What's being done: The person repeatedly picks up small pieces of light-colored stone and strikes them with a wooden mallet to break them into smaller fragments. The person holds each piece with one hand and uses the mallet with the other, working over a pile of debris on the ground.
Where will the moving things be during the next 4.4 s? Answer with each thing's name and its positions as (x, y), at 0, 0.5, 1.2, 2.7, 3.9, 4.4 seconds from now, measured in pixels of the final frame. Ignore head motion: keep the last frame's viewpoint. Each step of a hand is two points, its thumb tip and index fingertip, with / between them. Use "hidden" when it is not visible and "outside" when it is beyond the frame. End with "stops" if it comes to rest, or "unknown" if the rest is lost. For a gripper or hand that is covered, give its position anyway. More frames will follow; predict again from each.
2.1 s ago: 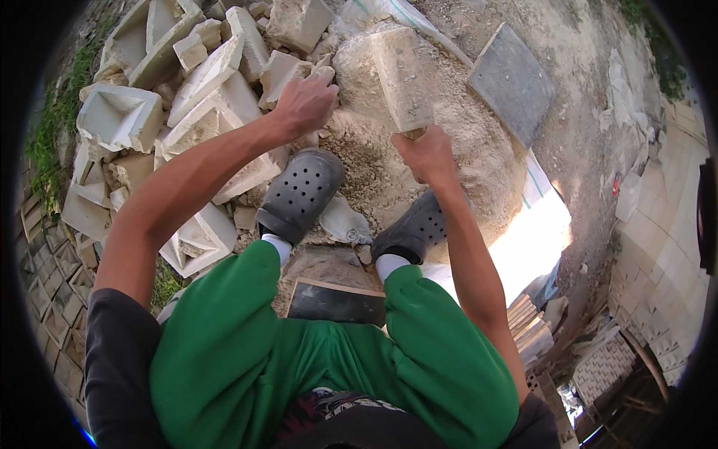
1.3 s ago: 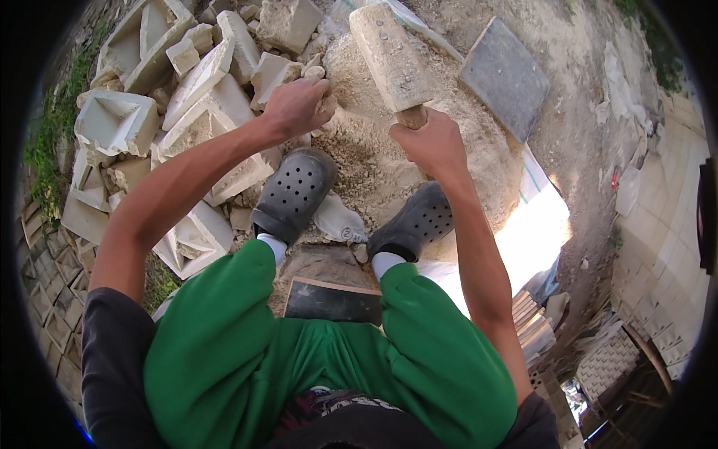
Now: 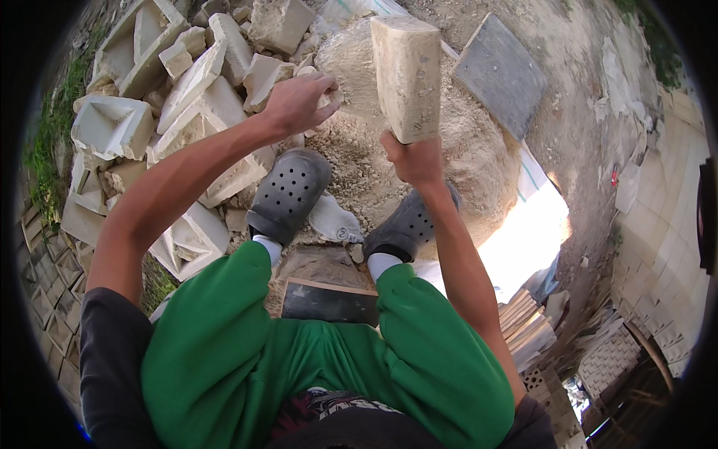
wooden mallet: (407, 81) (394, 62) (439, 49) (371, 71) (398, 52) (397, 71)
small light-colored stone chunk: hidden hidden hidden (306, 80) (327, 75) (339, 75)
left hand: (334, 105)/(330, 89) (331, 105)/(333, 90) (348, 84)/(348, 67) (306, 89)/(301, 67) (328, 89)/(320, 67) (340, 89)/(326, 72)
right hand: (384, 137)/(392, 134) (376, 121)/(387, 113) (410, 119)/(420, 125) (376, 133)/(389, 137) (391, 123)/(401, 128) (382, 134)/(392, 144)

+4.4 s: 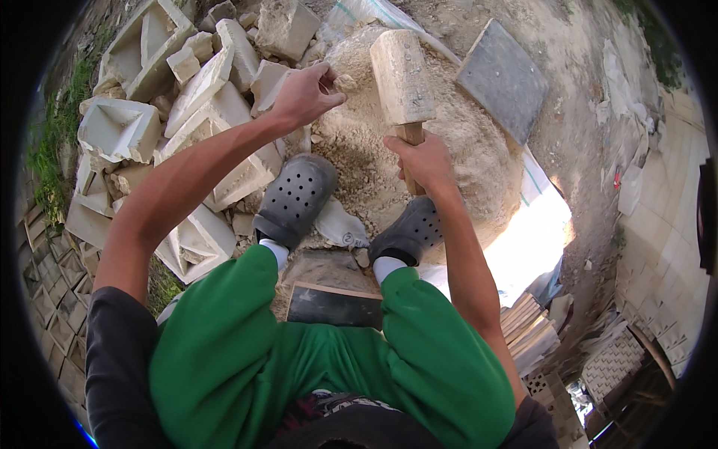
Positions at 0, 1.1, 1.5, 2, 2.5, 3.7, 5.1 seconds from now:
wooden mallet: (403, 79) (492, 64) (443, 43) (433, 56) (430, 56) (461, 63) (407, 87)
small light-colored stone chunk: (346, 82) (372, 81) (372, 81) (372, 80) (372, 79) (366, 76) (363, 81)
left hand: (348, 96)/(333, 79) (352, 86)/(344, 74) (350, 88)/(344, 76) (368, 88)/(365, 71) (368, 87)/(367, 71) (369, 87)/(367, 75) (368, 93)/(360, 76)
right hand: (388, 141)/(398, 151) (399, 123)/(407, 122) (416, 119)/(419, 124) (407, 126)/(413, 130) (414, 126)/(418, 131) (409, 125)/(415, 124) (397, 154)/(406, 160)

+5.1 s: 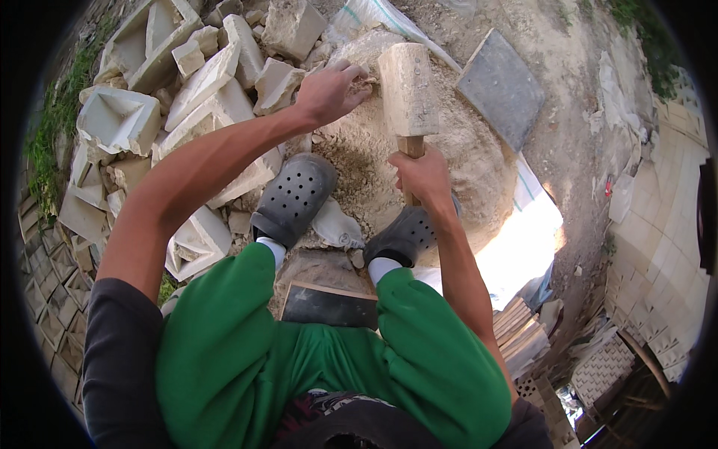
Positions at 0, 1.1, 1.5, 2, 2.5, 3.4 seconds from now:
wooden mallet: (408, 92) (411, 80) (395, 97) (404, 101) (402, 83) (441, 52)
left hand: (371, 96)/(363, 79) (356, 87)/(355, 61) (359, 73)/(363, 56) (372, 85)/(369, 76) (361, 101)/(356, 78) (357, 110)/(351, 97)
right hand: (397, 157)/(404, 163) (394, 148)/(402, 151) (387, 156)/(395, 161) (396, 153)/(403, 160) (383, 140)/(391, 136) (400, 126)/(410, 121)

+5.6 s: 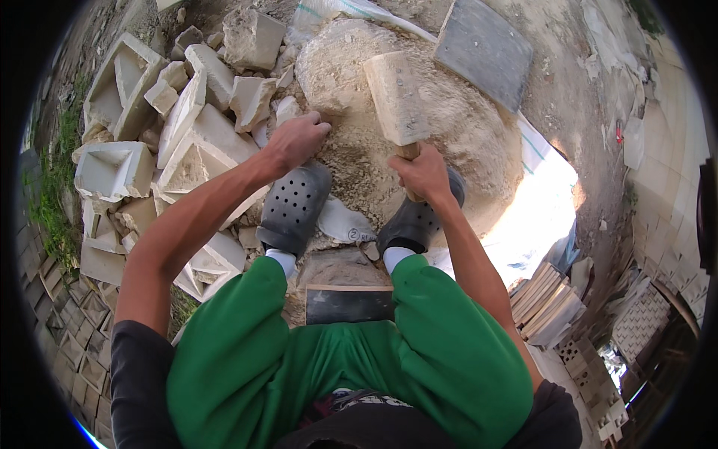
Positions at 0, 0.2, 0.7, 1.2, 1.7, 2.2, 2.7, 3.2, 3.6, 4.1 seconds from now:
wooden mallet: (397, 99) (395, 97) (400, 93) (382, 66) (369, 66) (374, 59) (392, 36) (375, 50) (368, 75) (359, 80)
small stone fragment: (322, 121) (314, 133) (334, 83) (334, 83) (342, 80) (336, 79) (347, 70) hidden hidden hidden
left hand: (319, 135)/(323, 130) (321, 136)/(325, 128) (324, 96)/(321, 80) (331, 97)/(328, 80) (342, 89)/(335, 78) (339, 89)/(333, 77) (332, 65)/(329, 60) (299, 109)/(295, 91) (302, 119)/(291, 102) (291, 123)/(292, 103)
right hand: (394, 160)/(400, 158) (393, 158)/(399, 154) (396, 154)/(405, 152) (387, 129)/(398, 130) (381, 126)/(394, 126) (379, 124)/(391, 125) (392, 108)/(403, 112) (382, 126)/(395, 124) (378, 136)/(390, 136) (374, 137)/(386, 134)

